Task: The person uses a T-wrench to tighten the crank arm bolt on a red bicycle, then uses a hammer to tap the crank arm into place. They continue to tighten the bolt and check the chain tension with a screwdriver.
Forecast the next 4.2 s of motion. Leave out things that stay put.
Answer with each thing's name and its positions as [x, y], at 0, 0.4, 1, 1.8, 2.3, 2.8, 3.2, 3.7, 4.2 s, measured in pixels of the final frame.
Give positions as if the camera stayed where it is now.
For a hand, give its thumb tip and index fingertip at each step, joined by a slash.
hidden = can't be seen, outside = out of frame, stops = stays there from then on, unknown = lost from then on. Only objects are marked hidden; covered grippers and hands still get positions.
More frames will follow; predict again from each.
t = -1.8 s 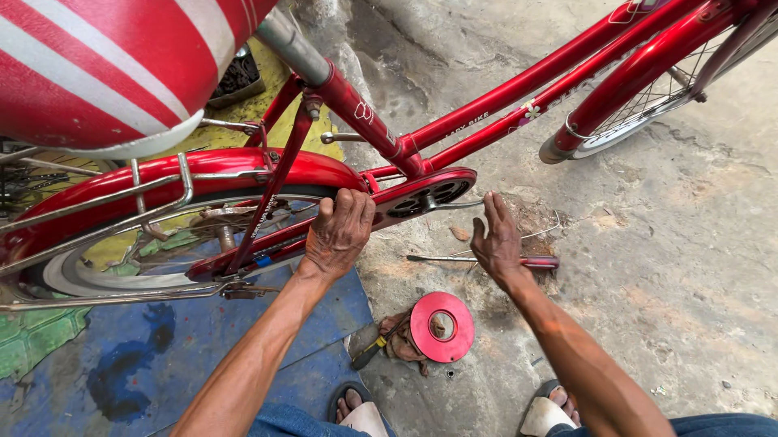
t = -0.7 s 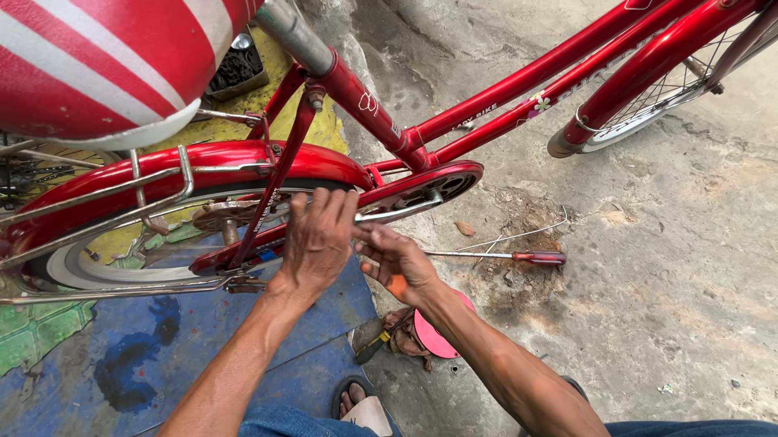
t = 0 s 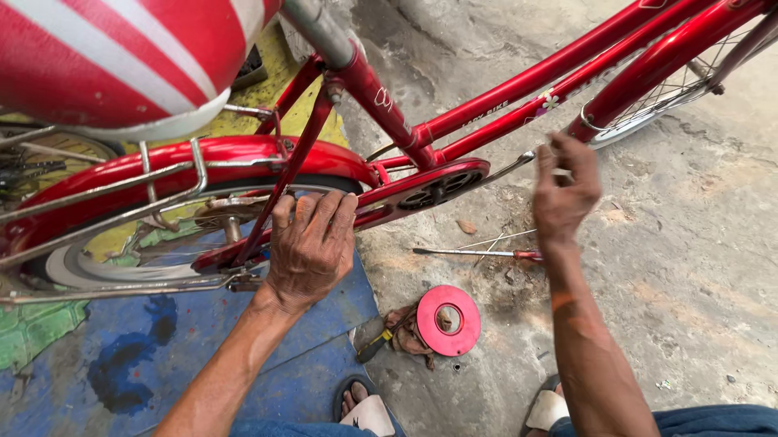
silver crank arm: [496, 175] [475, 189] [405, 200] [406, 207] [471, 197] [412, 217] [430, 194] [489, 185] [489, 189]
left hand: [347, 220]/[350, 198] [318, 185]/[301, 158] [294, 156]/[257, 129] [305, 162]/[263, 135] [309, 158]/[264, 137] [302, 165]/[265, 139] stops
right hand: [542, 144]/[549, 138] [518, 167]/[515, 164] [382, 223]/[370, 218] [383, 237]/[372, 234] [490, 202]/[503, 172] [384, 251]/[372, 227] [394, 217]/[394, 175] [525, 167]/[528, 147] [532, 160]/[529, 161]

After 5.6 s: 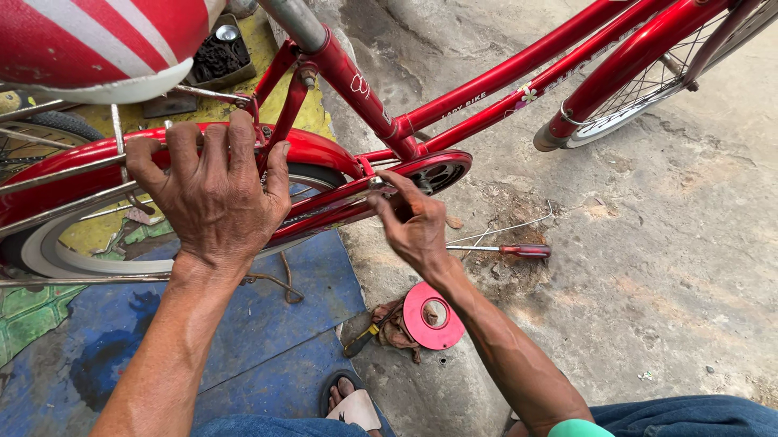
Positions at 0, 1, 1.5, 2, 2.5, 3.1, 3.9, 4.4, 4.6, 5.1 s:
red bicycle: [405, 143] [410, 144] [408, 145] [406, 140] [391, 123] [378, 112] [360, 112] [353, 111] [356, 115] [368, 119]
silver crank arm: [395, 186] [466, 182] stops
thin hooked metal wire: [503, 229] [503, 229] [503, 229] [503, 229] [503, 229] [528, 274] [533, 283] [535, 264] [517, 237] [498, 218]
left hand: [275, 150]/[238, 125] [277, 150]/[240, 133] [274, 159]/[238, 141] [284, 149]/[250, 148] [235, 106]/[211, 100] [218, 75]/[206, 65] [208, 69]/[187, 59] [199, 73]/[191, 64] [206, 79]/[191, 70] [223, 89]/[205, 79]
right hand: [372, 198]/[380, 171] [507, 157]/[507, 162] [477, 186]/[477, 187] [518, 173]/[521, 168] [493, 231]/[494, 220] [487, 265]/[488, 260] [482, 277]/[485, 276] [464, 257]/[460, 247] [447, 228]/[444, 220] [436, 206]/[436, 197]

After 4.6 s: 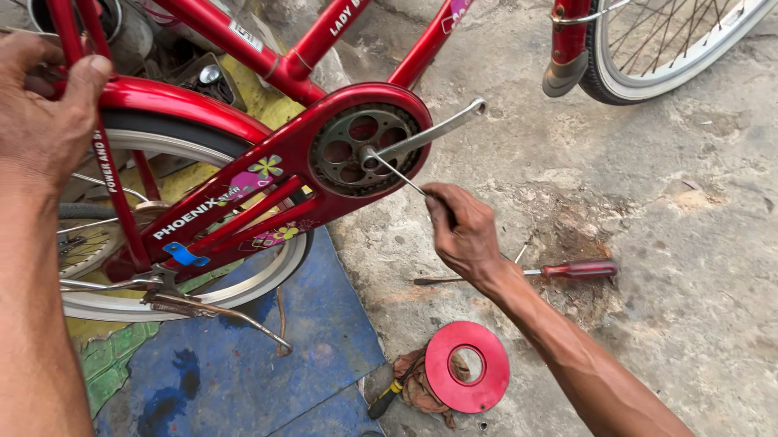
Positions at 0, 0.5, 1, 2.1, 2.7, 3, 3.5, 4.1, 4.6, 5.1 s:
long red-handled screwdriver: [530, 273] [530, 273] [530, 273] [530, 273] [530, 273] [530, 273] [479, 292] [392, 220] [365, 234] [371, 225]
thin hooked metal wire: [432, 198] [388, 172] [378, 165] [346, 176] [469, 245] [482, 245] [500, 240] stops
left hand: [94, 79]/[79, 73] [101, 84]/[78, 78] [99, 85]/[71, 75] [92, 103]/[68, 101] [97, 97]/[75, 86] [104, 90]/[77, 79] [113, 88]/[89, 76] [117, 87]/[97, 81] stops
right hand: [430, 201]/[423, 191] [396, 175]/[394, 163] [394, 164]/[409, 164] [377, 189]/[380, 199] [463, 238]/[472, 242] [508, 282]/[505, 254] [541, 294]/[545, 288] [469, 271]/[475, 241] [441, 288]/[451, 265] [433, 273]/[443, 271]

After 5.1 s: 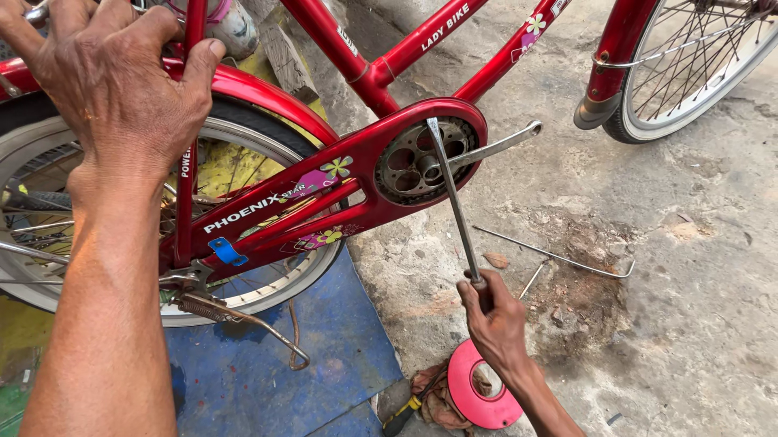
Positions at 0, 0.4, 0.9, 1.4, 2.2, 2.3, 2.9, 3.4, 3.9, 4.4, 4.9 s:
long red-handled screwdriver: [463, 231] [453, 213] [463, 205] [475, 204] [479, 196] [479, 195] [488, 194] [497, 206] [472, 196] [483, 188] [468, 203]
right hand: [464, 288]/[470, 287] [441, 257]/[453, 280] [453, 249]/[458, 272] [459, 240]/[470, 266] [479, 232]/[490, 250] [484, 231]/[494, 250] [492, 228]/[503, 245] [511, 244]/[523, 265] [491, 229]/[499, 248] [497, 220]/[516, 241] [501, 233]/[511, 247]

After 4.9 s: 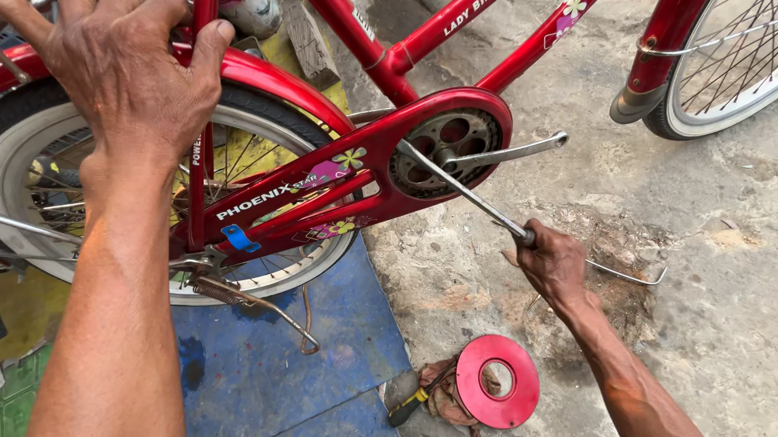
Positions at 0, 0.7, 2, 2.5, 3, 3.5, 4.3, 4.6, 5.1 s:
red bicycle: [396, 85] [397, 84] [395, 84] [394, 84] [394, 85] [393, 86] [395, 85] [410, 95] [433, 142]
long red-handled screwdriver: [480, 204] [487, 203] [499, 193] [502, 202] [485, 206] [473, 207] [493, 244] [620, 228] [687, 325]
left hand: [200, 60]/[185, 45] [199, 59]/[187, 48] [194, 63]/[179, 51] [194, 66]/[174, 57] [198, 61]/[175, 49] [193, 64]/[171, 56] [206, 71]/[184, 63] [201, 100]/[171, 103] [241, 161]/[209, 174]
right hand: [519, 229]/[529, 244] [518, 227]/[528, 242] [527, 221]/[539, 244] [502, 240]/[508, 261] [473, 248]/[489, 269] [453, 248]/[472, 276] [502, 278]/[529, 288] [617, 259]/[642, 270] [605, 199]/[624, 166]

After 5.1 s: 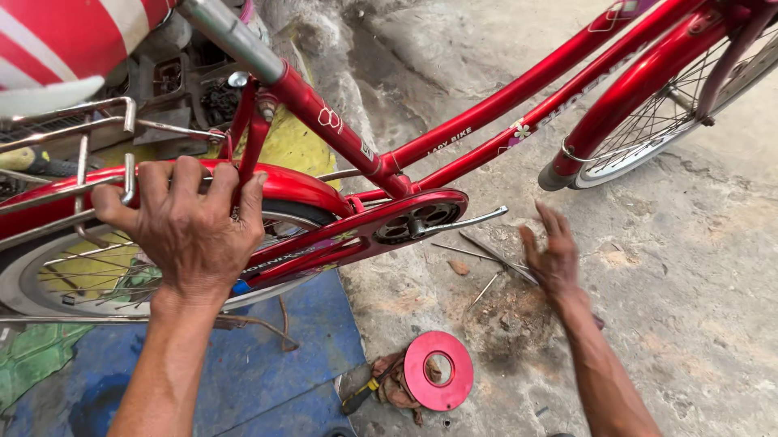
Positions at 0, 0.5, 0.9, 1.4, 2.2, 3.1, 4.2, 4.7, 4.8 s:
red bicycle: [393, 181] [396, 205] [396, 206] [393, 208] [396, 208] [400, 208] [394, 204] [370, 207] [369, 207]
silver crank arm: [463, 222] [470, 235] [463, 238] [413, 255] [479, 226] [432, 233] [485, 231] stops
left hand: [256, 183]/[230, 190] [276, 215]/[253, 222] [279, 213]/[254, 221] [282, 211]/[253, 221] [292, 216]/[254, 219] [290, 223]/[249, 217] [383, 272]/[381, 230] [370, 254]/[364, 235] [369, 251]/[363, 235]
right hand: [519, 231]/[532, 208] [502, 231]/[509, 215] [495, 235]/[491, 227] [393, 271]/[383, 264] [520, 198]/[508, 213] [444, 222]/[430, 218] [518, 266]/[515, 265] [489, 276]/[487, 272] [492, 275]/[489, 270]

